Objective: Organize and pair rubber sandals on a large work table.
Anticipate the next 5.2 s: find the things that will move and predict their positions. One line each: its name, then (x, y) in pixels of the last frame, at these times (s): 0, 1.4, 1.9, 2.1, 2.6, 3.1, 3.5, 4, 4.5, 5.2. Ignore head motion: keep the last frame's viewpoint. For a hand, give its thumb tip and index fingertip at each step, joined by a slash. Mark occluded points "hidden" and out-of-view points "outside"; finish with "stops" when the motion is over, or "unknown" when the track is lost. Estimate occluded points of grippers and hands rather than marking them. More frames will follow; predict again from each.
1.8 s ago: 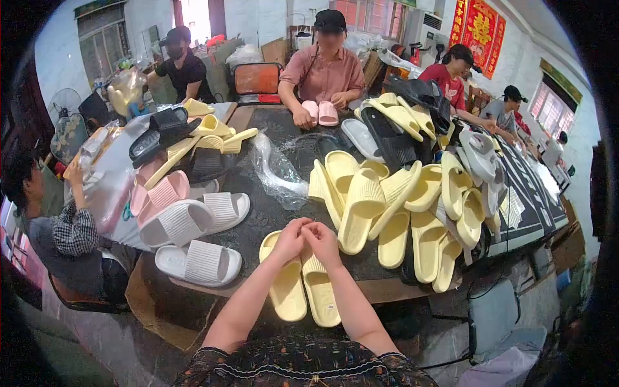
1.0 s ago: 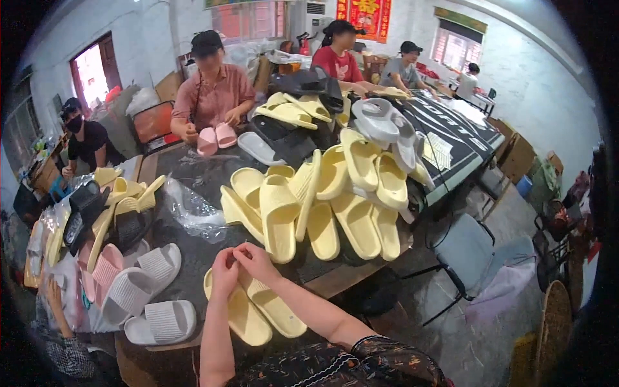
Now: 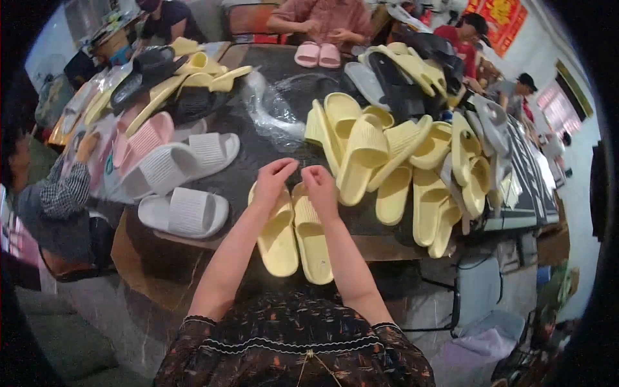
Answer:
left hand: (293, 165)/(295, 162) (292, 172)/(295, 170) (293, 176)/(294, 177) stops

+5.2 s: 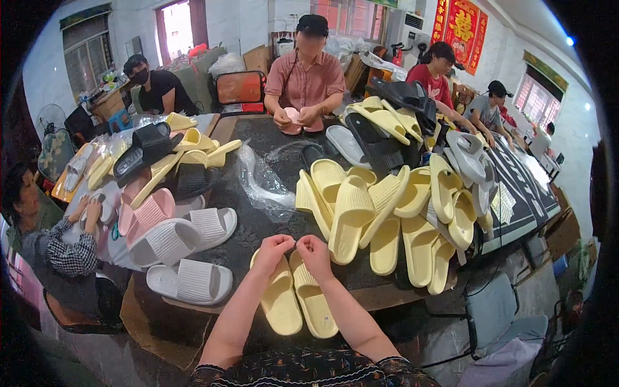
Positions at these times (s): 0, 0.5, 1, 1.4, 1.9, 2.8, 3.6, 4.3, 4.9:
right hand: (299, 243)/(299, 245) (298, 243)/(298, 246) (300, 242)/(300, 243) (299, 243)/(299, 245) (299, 243)/(299, 245) (299, 242)/(299, 243) (298, 243)/(298, 245) (300, 242)/(301, 244) (288, 240)/(287, 240)

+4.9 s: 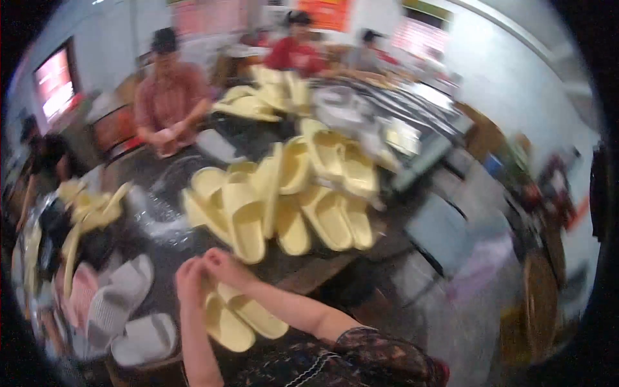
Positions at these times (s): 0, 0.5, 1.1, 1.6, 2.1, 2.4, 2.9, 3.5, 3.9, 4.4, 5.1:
right hand: (205, 260)/(205, 260) (208, 258)/(211, 259) (207, 261)/(210, 261) (213, 258)/(214, 259) (217, 259)/(218, 259) (215, 259)/(216, 259) (215, 257)/(216, 258) (216, 258)/(217, 258) (217, 261)/(218, 262) (214, 256)/(215, 256) (211, 246)/(212, 247)

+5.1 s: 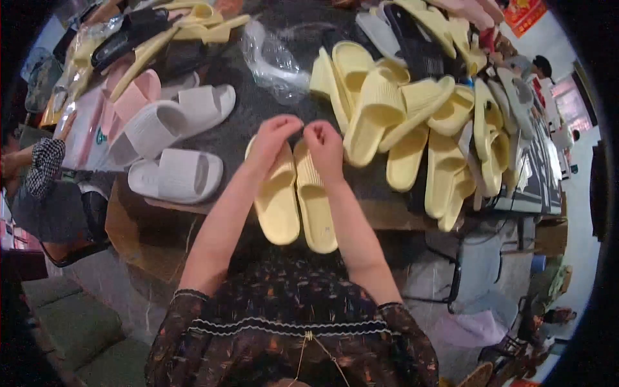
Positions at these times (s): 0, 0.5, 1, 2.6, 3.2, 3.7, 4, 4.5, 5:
yellow ribbed slide sandal: (275, 191) (275, 191) (275, 191) (275, 191) (275, 191) (272, 199) (278, 209) (459, 19) (436, 23)
yellow ribbed slide sandal: (314, 197) (314, 197) (314, 197) (314, 197) (314, 197) (315, 194) (323, 190) (503, 60) (471, 73)
light gray ribbed slide sandal: (176, 175) (176, 175) (176, 175) (176, 175) (176, 175) (199, 189) (195, 215) (244, 206) (302, 176)
light gray ribbed slide sandal: (148, 132) (148, 132) (148, 132) (148, 132) (148, 132) (148, 132) (183, 176) (203, 189) (250, 176)
left hand: (296, 128)/(300, 130) (297, 142)/(299, 142) (297, 138)/(300, 137) (293, 138)/(295, 135) (192, 180)/(183, 166) (179, 177)/(174, 169) (169, 200)/(169, 187) (207, 207)/(208, 192) (288, 187)/(273, 160)
right hand: (307, 131)/(307, 133) (302, 149)/(303, 149) (303, 143)/(304, 143) (304, 146)/(306, 146) (312, 180)/(314, 175) (282, 202)/(302, 194) (303, 217)/(316, 210) (465, 50)/(480, 56) (318, 159)/(331, 137)

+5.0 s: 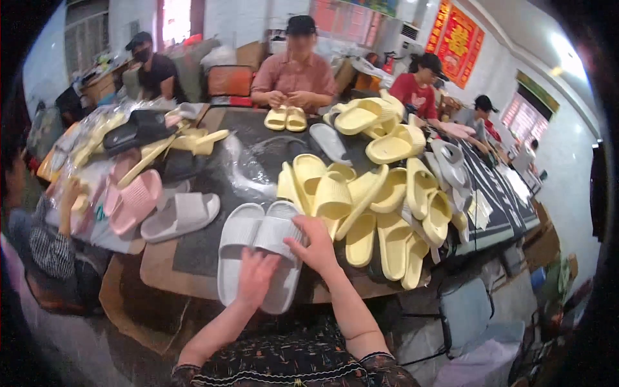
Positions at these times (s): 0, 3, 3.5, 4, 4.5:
light gray ribbed slide sandal: (280, 253) (287, 286) stops
light gray ribbed slide sandal: (239, 253) (250, 291) stops
right hand: (290, 238)/(299, 220) (296, 239)/(294, 238) (295, 240)/(294, 238) (295, 238)/(294, 238) (296, 273)/(293, 272)

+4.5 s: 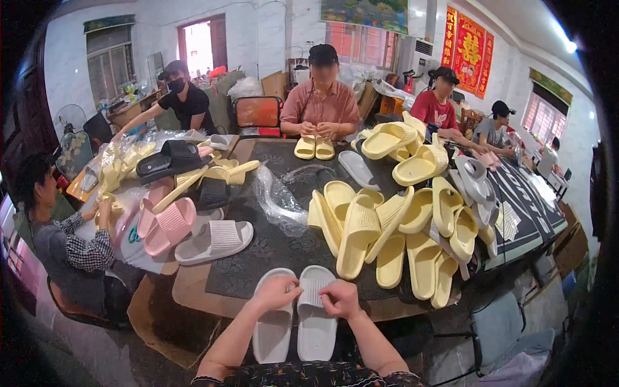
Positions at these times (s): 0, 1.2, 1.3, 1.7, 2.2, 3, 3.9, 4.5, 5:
left hand: (301, 289)/(295, 283) (292, 260)/(291, 255) stops
right hand: (326, 295)/(323, 293) (304, 259)/(304, 253) (306, 257)/(305, 250) (304, 257)/(308, 246) (300, 260)/(302, 256) stops

